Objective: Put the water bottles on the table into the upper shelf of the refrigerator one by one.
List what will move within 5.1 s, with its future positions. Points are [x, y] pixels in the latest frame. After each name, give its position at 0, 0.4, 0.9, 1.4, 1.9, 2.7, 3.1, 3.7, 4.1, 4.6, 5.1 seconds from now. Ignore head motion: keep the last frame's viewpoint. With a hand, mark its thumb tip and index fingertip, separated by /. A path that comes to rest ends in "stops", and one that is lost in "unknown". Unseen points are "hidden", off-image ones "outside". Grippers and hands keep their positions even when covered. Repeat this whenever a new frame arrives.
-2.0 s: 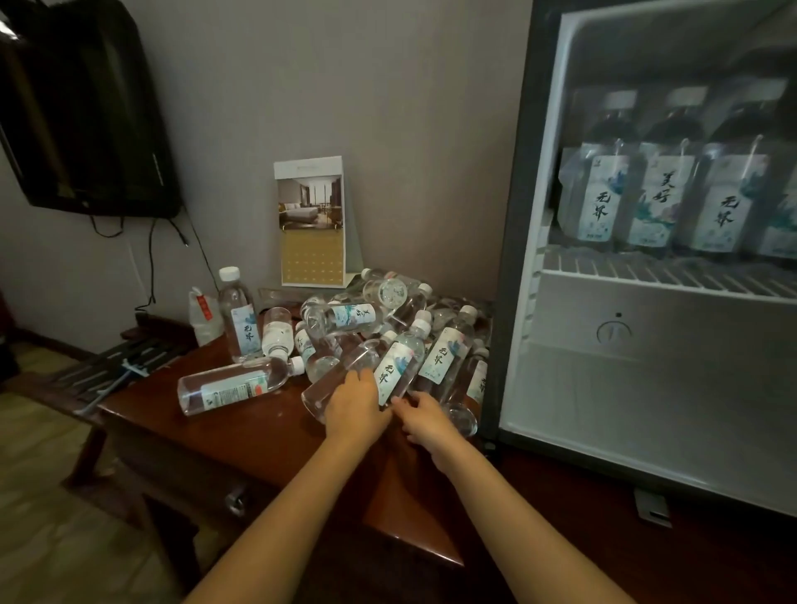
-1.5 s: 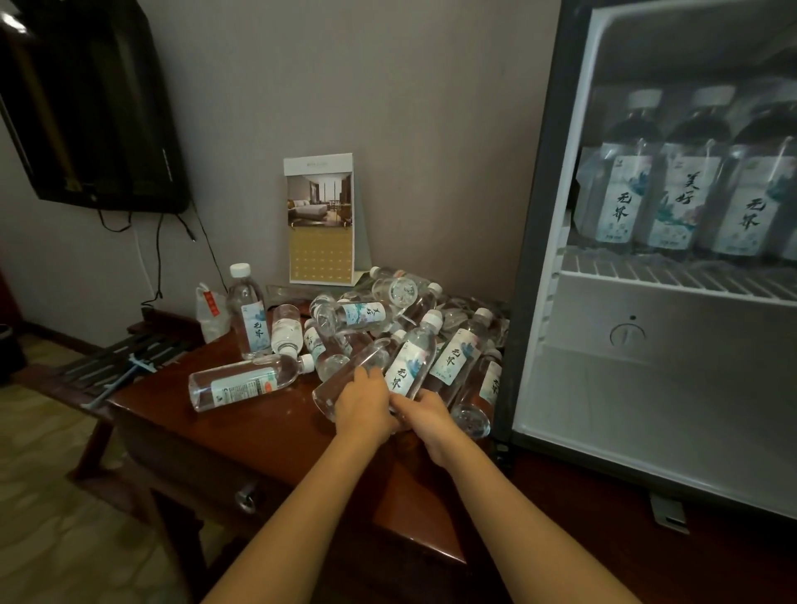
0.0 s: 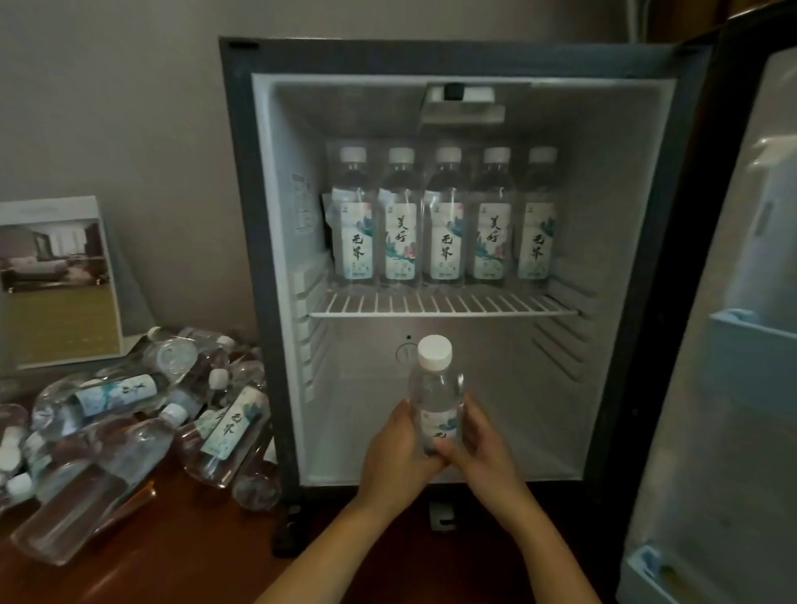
clear water bottle with white cap: [437, 399] [467, 385] [472, 362] [488, 355] [507, 352] stops
clear water bottle with white cap: [102, 486] [102, 486] [102, 486] [102, 486] [102, 486] [102, 486] [102, 486] [131, 463] [137, 467] [109, 484] [157, 502]
left hand: [454, 447]/[436, 406] [481, 435]/[461, 403] [476, 398]/[455, 380] [492, 383]/[470, 366] [514, 375]/[490, 358] [488, 396]/[467, 358] [396, 475]/[403, 456] [126, 497]/[89, 457] [111, 525]/[69, 491] [73, 571]/[52, 521] [149, 585]/[122, 511]
right hand: [433, 442]/[438, 385] [457, 402]/[469, 370] [479, 380]/[480, 373] [497, 391]/[501, 358] [509, 390]/[512, 355] [501, 389]/[503, 366] [398, 438]/[388, 443] [198, 507]/[188, 505] [121, 506]/[168, 475] [55, 528]/[89, 481] [113, 578]/[122, 465]

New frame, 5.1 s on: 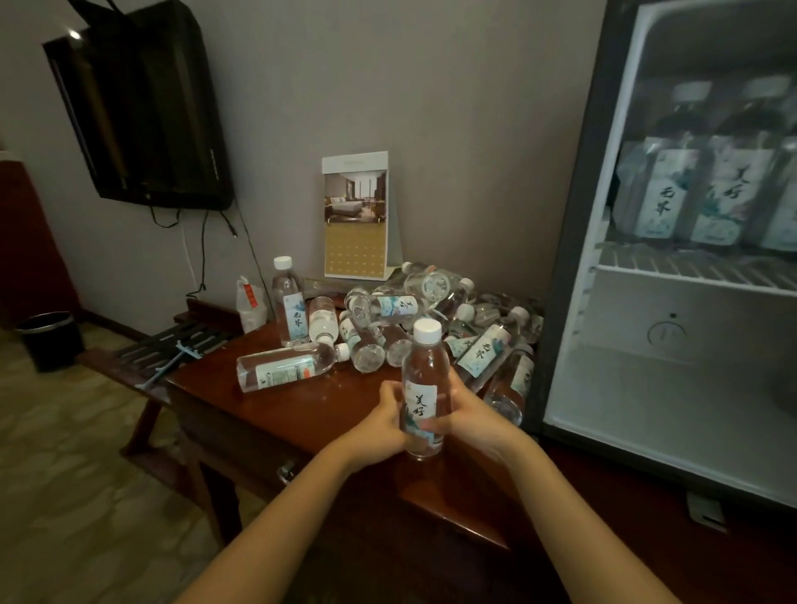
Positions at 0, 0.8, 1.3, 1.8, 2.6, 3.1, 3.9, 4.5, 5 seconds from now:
clear water bottle with white cap: [425, 391] [589, 392] [728, 378] [761, 354] [770, 352] stops
clear water bottle with white cap: [486, 351] [486, 351] [486, 351] [486, 351] [486, 351] [486, 351] [487, 347] [455, 350] [436, 375]
left hand: [431, 444]/[413, 387] [637, 462]/[606, 391] [766, 433]/[727, 381] [789, 402]/[745, 358] [770, 395]/[719, 342] [650, 399]/[653, 387] [482, 384]/[459, 352] [454, 410]/[428, 385] [451, 431]/[434, 387]
right hand: [416, 428]/[420, 354] [615, 436]/[627, 385] [746, 415]/[759, 382] [782, 400]/outside [790, 399]/[795, 364] [663, 393]/[645, 395] [484, 363]/[507, 329] [440, 356]/[458, 337] [434, 409]/[434, 370]

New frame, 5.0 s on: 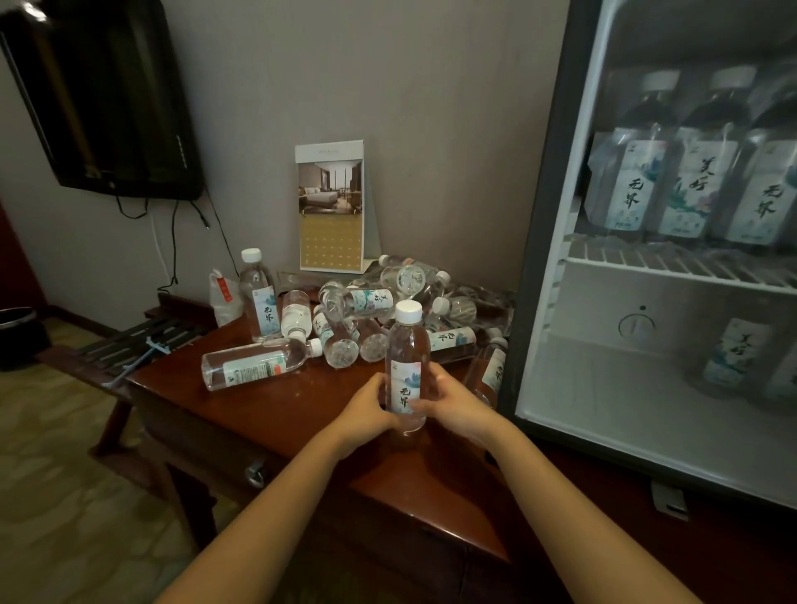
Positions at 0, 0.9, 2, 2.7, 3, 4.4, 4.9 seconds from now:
clear water bottle with white cap: [407, 370] [585, 382] [680, 331] stops
clear water bottle with white cap: [452, 341] [452, 341] [452, 341] [452, 341] [452, 341] [424, 416] [408, 391]
left hand: [422, 427]/[406, 382] [611, 457]/[574, 390] [690, 375]/[662, 346] [674, 379]/[656, 336] [601, 373]/[606, 372] [413, 416]/[405, 395] [407, 453]/[393, 381]
right hand: [405, 405]/[406, 365] [599, 421]/[596, 379] [695, 381]/[694, 350] [699, 383]/[693, 356] [644, 397]/[628, 379] [427, 422]/[445, 393] [405, 424]/[430, 372]

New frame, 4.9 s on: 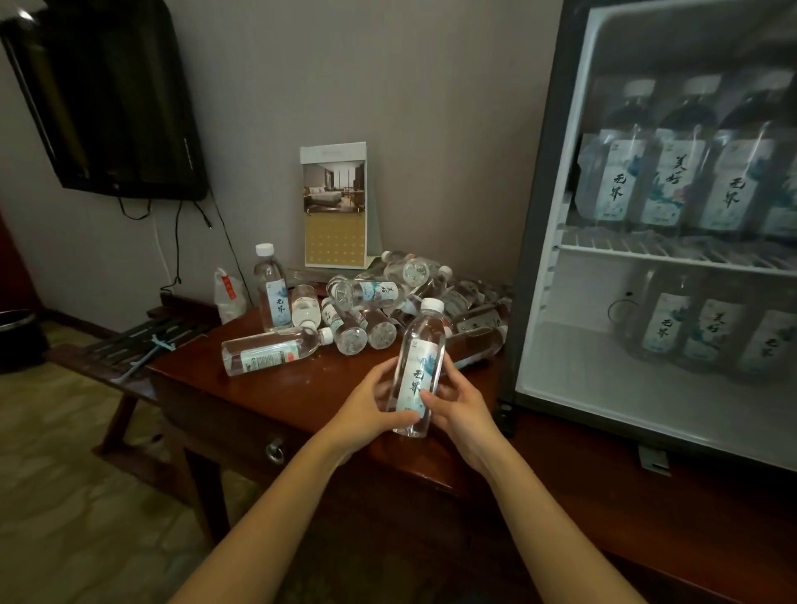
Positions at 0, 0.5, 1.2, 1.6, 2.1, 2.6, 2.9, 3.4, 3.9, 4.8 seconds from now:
clear water bottle with white cap: [418, 370] [489, 367] [609, 328] [614, 313] [618, 306] stops
clear water bottle with white cap: [473, 345] [473, 345] [473, 345] [473, 345] [473, 345] [473, 345] [473, 345] [473, 345] [455, 356] [421, 348]
left hand: [421, 422]/[405, 360] [518, 435]/[479, 329] [630, 378]/[609, 303] [628, 356]/[609, 310] [628, 343]/[605, 305] [624, 349]/[596, 310] [601, 353]/[597, 318] [459, 354]/[449, 331] [446, 355]/[439, 352] [429, 395]/[421, 354]
right hand: [417, 398]/[438, 352] [494, 405]/[504, 350] [614, 358]/[620, 321] [630, 334]/[628, 315] [639, 342]/[632, 312] [636, 349]/[630, 323] [612, 365]/[598, 350] [488, 385]/[476, 375] [455, 375]/[450, 361] [423, 359]/[429, 326]

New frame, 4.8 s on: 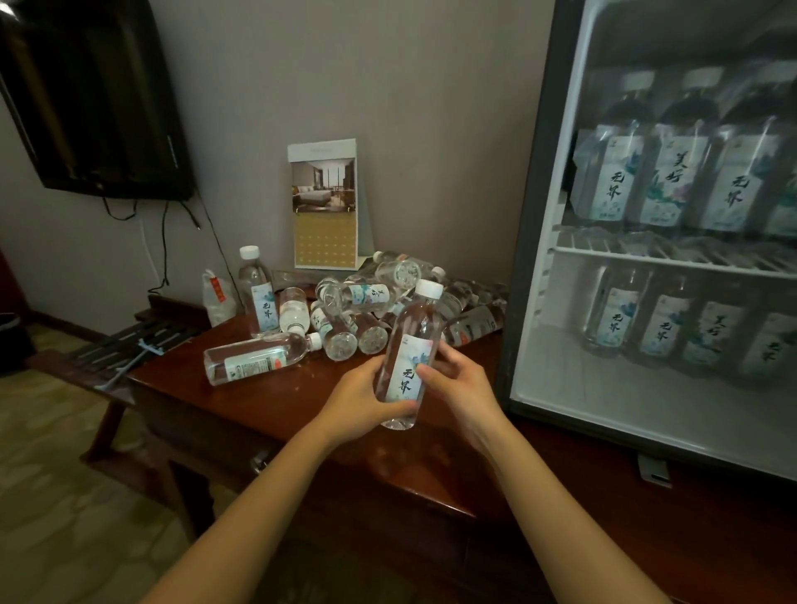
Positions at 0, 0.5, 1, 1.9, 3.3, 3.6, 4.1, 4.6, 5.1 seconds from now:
clear water bottle with white cap: [411, 356] [550, 360] [607, 329] [574, 299] stops
clear water bottle with white cap: [258, 357] [258, 357] [258, 357] [258, 357] [258, 357] [264, 357] [267, 362] [314, 384] [455, 371]
left hand: [420, 406]/[411, 363] [568, 426]/[550, 361] [619, 374]/[605, 331] [579, 329]/[541, 299] [295, 370]/[297, 355] [265, 363]/[249, 327] [276, 374]/[250, 340] [321, 394]/[308, 385] [448, 359]/[478, 379]
right hand: [413, 369]/[420, 333] [555, 388]/[554, 354] [614, 343]/[621, 326] [592, 343]/[585, 319] [407, 391]/[388, 394] [340, 408]/[341, 394] [340, 409]/[339, 380] [342, 377]/[349, 363] [447, 338]/[455, 322]

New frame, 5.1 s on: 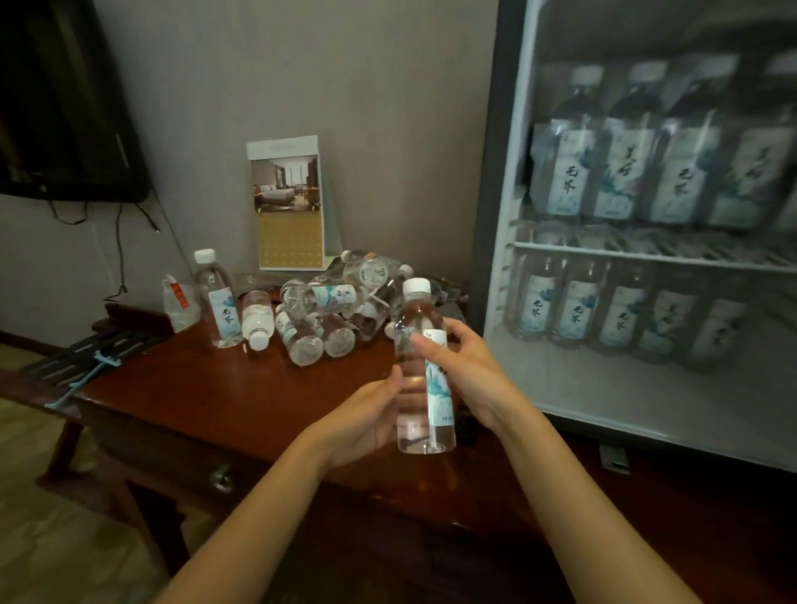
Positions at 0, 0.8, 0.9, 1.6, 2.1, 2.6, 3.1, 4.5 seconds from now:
clear water bottle with white cap: [423, 370] [563, 366] [585, 365] [690, 345] [729, 339] [744, 338] stops
left hand: [408, 361]/[442, 379] [592, 404]/[579, 362] [615, 402]/[602, 353] [700, 377]/[689, 335] [733, 363]/[714, 328] [731, 367]/[724, 329] [609, 376]/[625, 371] [359, 347]/[369, 346]
right hand: [407, 339]/[418, 322] [587, 378]/[602, 335] [612, 378]/[626, 333] [708, 361]/[730, 345] [746, 394]/[752, 361] [746, 393]/[763, 363] [638, 376]/[624, 361] [398, 350]/[405, 333]

